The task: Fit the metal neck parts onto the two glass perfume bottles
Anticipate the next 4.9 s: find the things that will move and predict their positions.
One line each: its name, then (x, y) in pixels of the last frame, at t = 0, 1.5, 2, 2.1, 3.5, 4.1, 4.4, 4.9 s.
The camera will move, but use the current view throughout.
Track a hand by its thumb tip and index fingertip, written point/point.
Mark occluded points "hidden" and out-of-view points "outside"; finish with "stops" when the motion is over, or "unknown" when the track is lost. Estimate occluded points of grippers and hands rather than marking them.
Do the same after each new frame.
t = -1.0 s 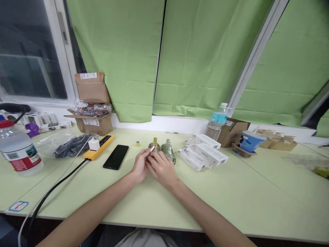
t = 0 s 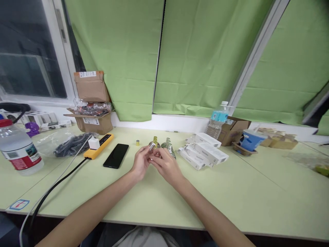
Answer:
silver metal neck collar: (152, 146) (141, 142) (141, 142) (141, 142) (144, 141) (160, 148) (161, 150) hidden
left hand: (151, 148)/(152, 148) (140, 141)/(140, 143) (140, 141)/(140, 143) (140, 141)/(140, 143) (142, 141)/(141, 142) (161, 155)/(155, 152) (162, 156)/(158, 153) (147, 145)/(146, 146)
right hand: (152, 160)/(149, 158) (171, 150)/(169, 151) (170, 150)/(168, 152) (170, 150)/(168, 151) (174, 148)/(171, 148) (164, 154)/(162, 147) (166, 153)/(161, 147) (172, 149)/(169, 145)

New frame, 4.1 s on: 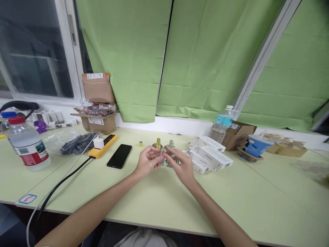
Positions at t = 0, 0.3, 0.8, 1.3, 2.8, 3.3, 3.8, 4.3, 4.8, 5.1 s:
gold metal neck collar: (141, 144) (141, 144) hidden hidden hidden (143, 139) (146, 140) (161, 145) (161, 146) (146, 142)
left hand: (164, 157)/(159, 153) (166, 158)/(162, 155) (151, 146)/(150, 148) (144, 146)/(145, 145) (142, 147)/(143, 147) (142, 138)/(142, 138) (146, 138)/(146, 140) (160, 142)/(163, 145) (159, 143)/(158, 146) (145, 137)/(143, 142)
right hand: (167, 156)/(166, 149) (169, 155)/(165, 149) (175, 151)/(172, 147) (174, 153)/(171, 151) (177, 150)/(175, 154) (178, 150)/(175, 152) (174, 155)/(172, 156) (158, 163)/(154, 155) (159, 161)/(154, 159) (162, 156)/(158, 152)

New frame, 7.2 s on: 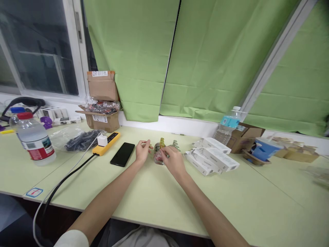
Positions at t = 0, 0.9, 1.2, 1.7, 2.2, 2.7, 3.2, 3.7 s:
gold metal neck collar: (151, 146) (150, 142) (155, 141) (161, 143) (162, 145) (163, 146) hidden hidden
left hand: (151, 141)/(148, 144) (151, 134)/(150, 141) (156, 137)/(152, 138) (164, 144)/(162, 142) (166, 145)/(164, 142) (167, 148)/(166, 146) (164, 144)/(167, 147) (164, 148)/(165, 150)
right hand: (163, 151)/(161, 154) (165, 151)/(162, 149) (169, 149)/(164, 146) (171, 148)/(167, 147) (173, 148)/(169, 146) (173, 148)/(168, 146) (173, 148)/(168, 146) (177, 146)/(175, 144)

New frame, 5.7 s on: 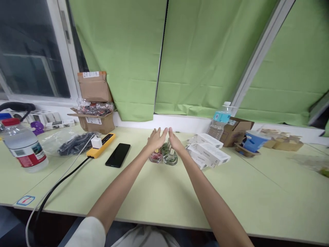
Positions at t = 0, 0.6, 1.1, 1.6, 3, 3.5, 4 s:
pink glass perfume bottle with gold top: (156, 155) (155, 152) (155, 149) (150, 144) stops
green glass perfume bottle with silver top: (170, 155) (170, 152) (168, 150) (161, 145) hidden (162, 145) hidden
right hand: (170, 131)/(168, 130) (169, 164)/(172, 141) (164, 162)/(167, 141) (160, 156)/(163, 138) unknown

